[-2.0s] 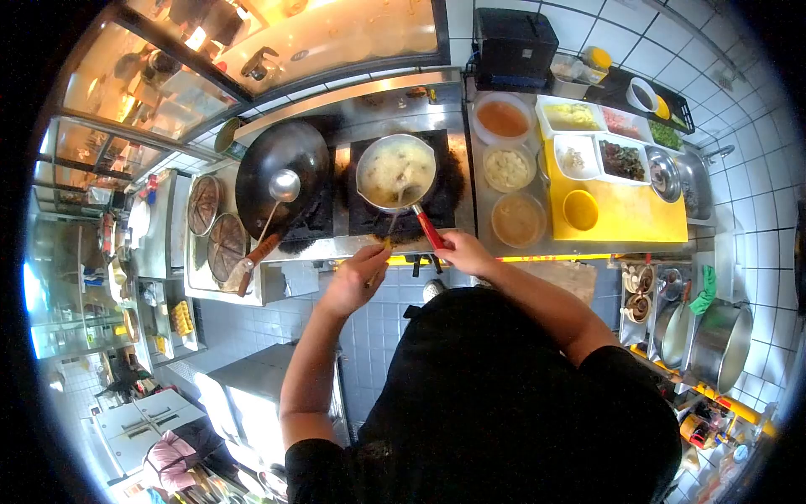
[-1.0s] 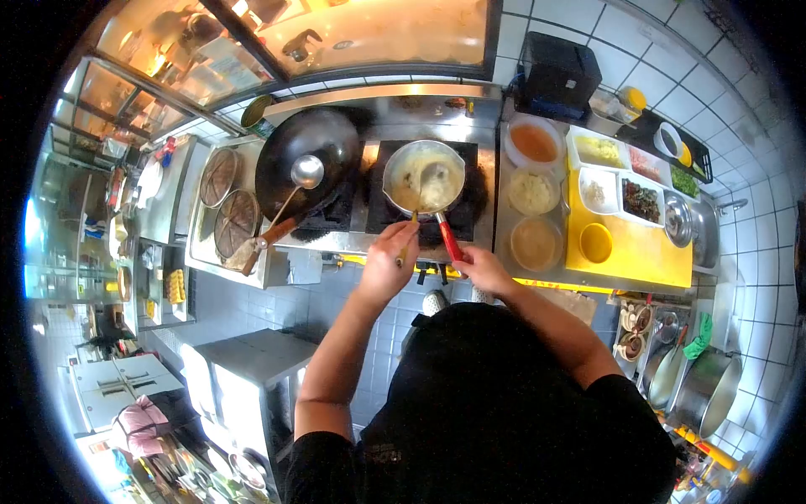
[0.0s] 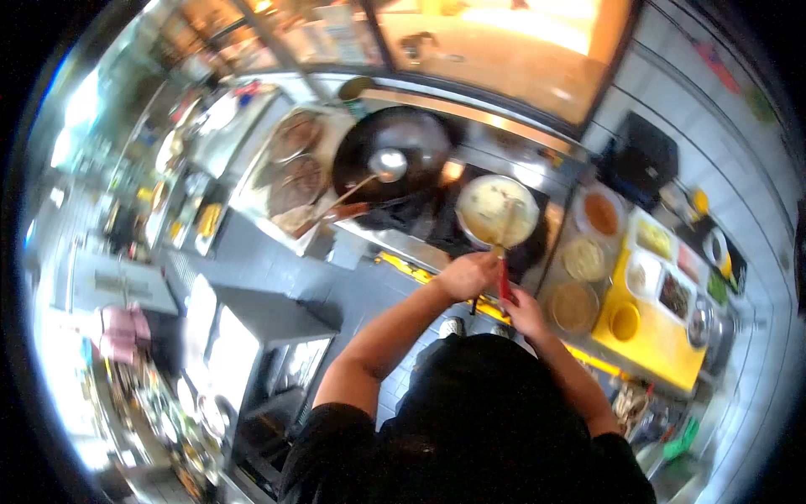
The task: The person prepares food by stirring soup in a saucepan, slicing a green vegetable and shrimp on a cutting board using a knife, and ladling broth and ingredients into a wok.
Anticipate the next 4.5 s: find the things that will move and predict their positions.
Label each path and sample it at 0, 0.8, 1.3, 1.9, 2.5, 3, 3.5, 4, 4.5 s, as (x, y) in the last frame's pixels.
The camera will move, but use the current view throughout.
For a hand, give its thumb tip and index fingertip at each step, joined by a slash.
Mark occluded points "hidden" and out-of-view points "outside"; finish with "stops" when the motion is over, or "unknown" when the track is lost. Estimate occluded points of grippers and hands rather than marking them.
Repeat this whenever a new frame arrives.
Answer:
yellow-handled metal ladle: (501, 239) (471, 245) (472, 233) (482, 232) (472, 229) (487, 243) (517, 255) (501, 241) (499, 251)
left hand: (492, 281)/(502, 267) (471, 291)/(467, 283) (442, 243)/(451, 240) (464, 281)/(474, 267) (471, 259)/(474, 246) (494, 280)/(498, 270) (536, 297)/(543, 285) (527, 277)/(534, 265) (521, 310)/(531, 288)
right hand: (498, 300)/(500, 291) (503, 297)/(501, 294) (500, 300)/(503, 291) (527, 351)/(525, 356) (560, 382)/(558, 384) (626, 359)/(622, 360) (641, 335)/(635, 331) (692, 349)/(685, 346) (720, 300)/(714, 299)

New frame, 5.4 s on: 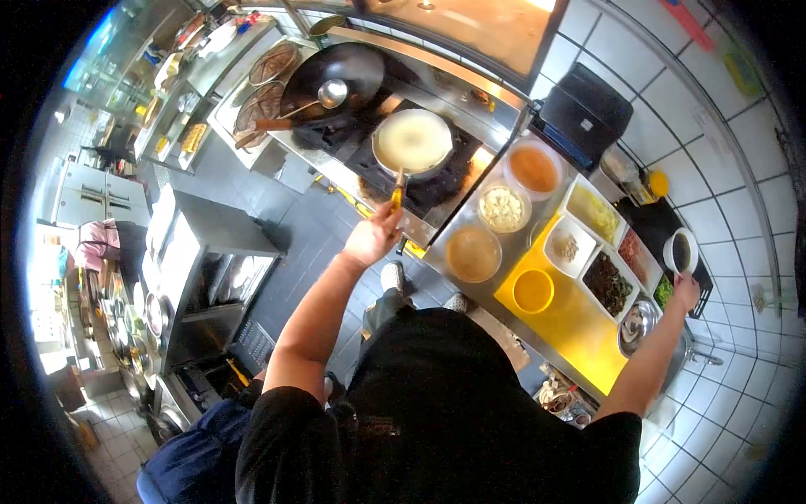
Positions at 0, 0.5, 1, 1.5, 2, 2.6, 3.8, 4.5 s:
small white bowl of dark oil: (681, 252) (574, 189) (354, 77) (329, 68) (321, 60) (319, 55) (317, 67) (680, 250)
left hand: (399, 231)/(400, 212) (353, 240)/(347, 212) (289, 311)/(286, 306) (293, 310)/(290, 310) (289, 307)/(287, 307) (290, 305)/(289, 306) (303, 303)/(300, 305) (354, 309)/(350, 308)
right hand: (686, 269)/(681, 274) (601, 207)/(601, 207) (365, 71)/(369, 69) (330, 58)/(337, 54) (320, 47)/(327, 43) (318, 42)/(324, 36) (328, 66)/(334, 66) (674, 266)/(669, 267)

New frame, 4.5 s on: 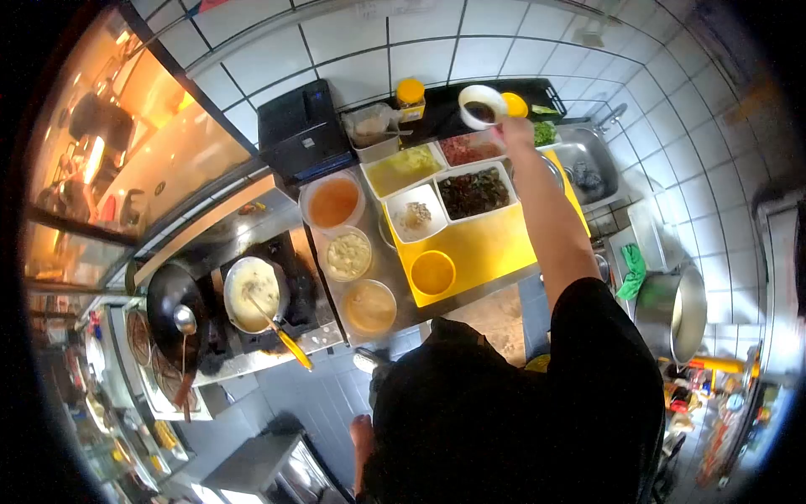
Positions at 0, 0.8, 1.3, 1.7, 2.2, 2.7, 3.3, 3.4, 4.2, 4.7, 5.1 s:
yellow-handled metal ladle: (275, 328) (275, 328) (251, 352) (252, 322) (245, 337) (244, 333) (265, 346) (267, 336) (243, 349) (261, 348) (258, 329)
left hand: (367, 417)/(366, 417) (286, 366)/(282, 341) (266, 383)/(260, 374) (272, 364)/(267, 352) (264, 372)/(261, 368) (259, 364)/(253, 353) (274, 381)/(270, 370) (277, 372)/(274, 360) (232, 378)/(233, 369) (277, 381)/(270, 371) (277, 371)/(271, 357)
right hand: (496, 118)/(495, 122) (525, 178)/(535, 167) (541, 286)/(552, 279) (544, 310)/(553, 305) (545, 319)/(553, 312) (541, 320)/(548, 316) (541, 323)/(543, 321) (541, 323)/(544, 320) (542, 320)/(545, 318) (398, 349)/(401, 346) (302, 358)/(301, 348)

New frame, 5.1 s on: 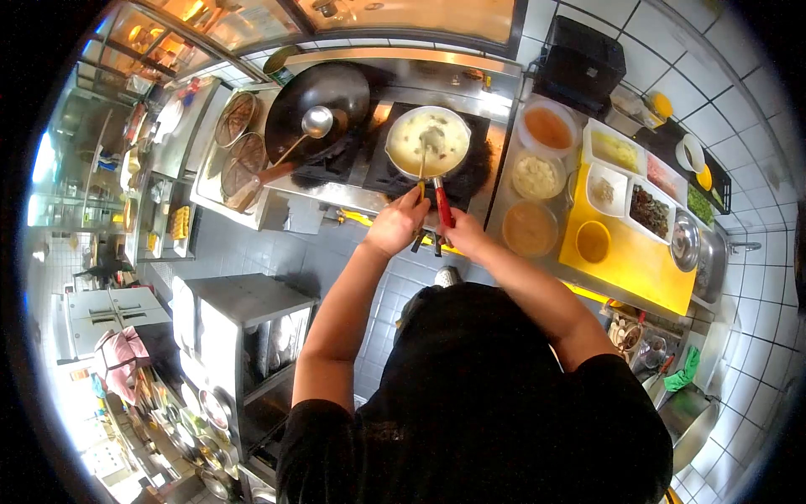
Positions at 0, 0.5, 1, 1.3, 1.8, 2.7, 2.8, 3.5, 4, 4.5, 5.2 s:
yellow-handled metal ladle: (423, 170) (420, 180) (428, 178) (416, 166) (406, 171) (426, 156) (424, 151) (425, 165) (416, 195) (411, 193) (457, 141)
left hand: (418, 217)/(425, 200) (404, 213)/(413, 203) (417, 216)/(432, 201) (412, 197)/(414, 185) (376, 184)/(383, 178) (431, 203)/(438, 184) (428, 199)/(435, 180) (426, 214)/(435, 196) (417, 252)/(422, 236) (415, 264)/(421, 251) (438, 179)/(441, 173)
right hand: (437, 226)/(440, 218) (425, 234)/(435, 229) (541, 298)/(546, 291) (571, 334)/(571, 332) (581, 362)/(585, 356) (579, 349)/(578, 346) (580, 350)/(578, 347) (575, 266)/(578, 264) (488, 250)/(489, 238) (433, 218)/(432, 219) (586, 281)/(579, 279)

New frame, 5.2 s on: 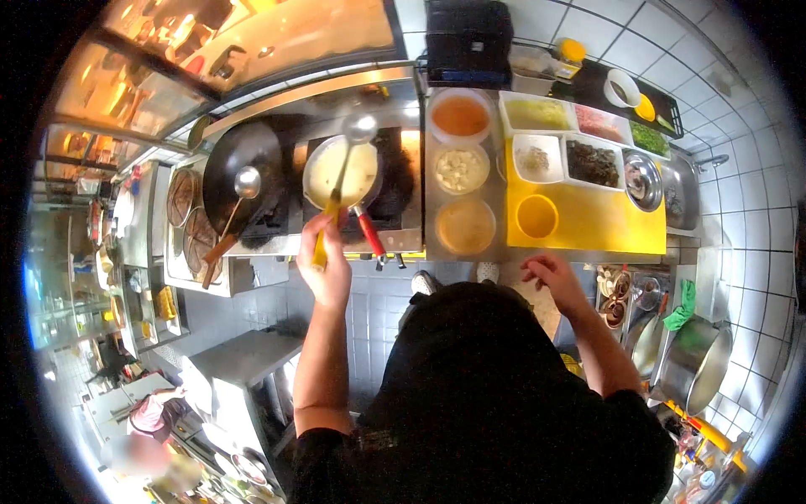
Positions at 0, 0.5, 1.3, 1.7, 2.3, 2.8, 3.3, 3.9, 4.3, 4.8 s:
yellow-handled metal ladle: (341, 183) (457, 133) (442, 126) (353, 151) (363, 176) (463, 126) (473, 130) (410, 138) (343, 205) (381, 229)
left hand: (335, 226)/(336, 219) (464, 159)/(465, 149) (421, 124)/(423, 126) (316, 174)/(325, 168) (377, 225)/(378, 207) (470, 150)/(471, 140) (460, 129)/(458, 128) (371, 159)/(375, 154) (352, 235)/(354, 223) (398, 261)/(388, 228)
right hand: (529, 265)/(524, 264) (578, 305)/(577, 304) (584, 318)/(579, 319) (580, 313)/(574, 313) (577, 310)/(576, 309) (587, 334)/(583, 335) (597, 332)/(594, 333) (599, 313)/(593, 311) (580, 323)/(581, 318) (530, 372)/(536, 352)

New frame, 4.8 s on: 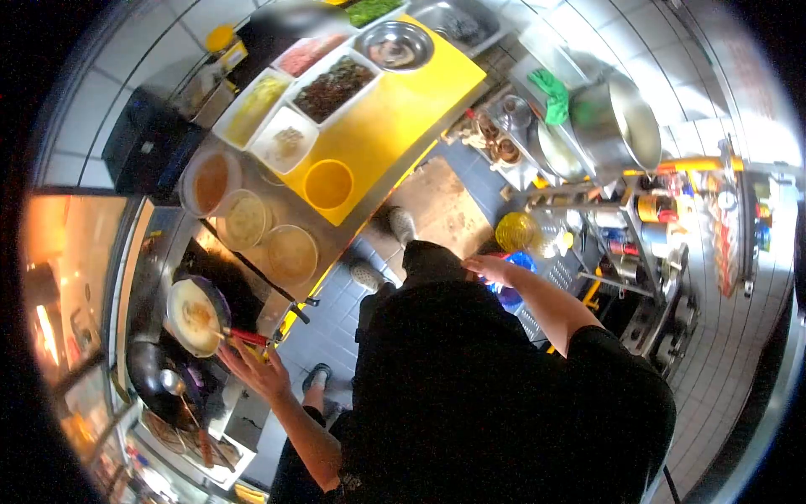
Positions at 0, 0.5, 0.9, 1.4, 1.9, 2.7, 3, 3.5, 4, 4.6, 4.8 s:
yellow-handled metal ladle: (234, 340) (272, 277) stops
empty white plastic bowl: hidden hidden hidden (367, 161) (355, 167) hidden hidden hidden (440, 166) (390, 113) (392, 114)
clay sauce pot with wooden spoons: (508, 150) (508, 150) (508, 150) (508, 150) (508, 151) (516, 169) (507, 174) (507, 177) (488, 103) (447, 88) (449, 87)
left hand: (268, 344)/(237, 334) (424, 262)/(415, 245) (446, 202)/(443, 192) (376, 164)/(371, 158) (364, 165)/(356, 163) (372, 161)/(366, 161) (374, 162)/(369, 162) (430, 159)/(427, 153) (456, 202)/(456, 191) (415, 142)/(414, 119) (426, 116)/(422, 102)
right hand: (473, 282)/(461, 262) (506, 225)/(506, 227) (499, 173)/(500, 177) (500, 167)/(497, 165) (502, 155)/(500, 157) (511, 186)/(508, 185) (505, 197)/(504, 196) (514, 208)/(511, 208) (494, 143)/(494, 151) (444, 129)/(434, 133) (470, 146)/(463, 147)

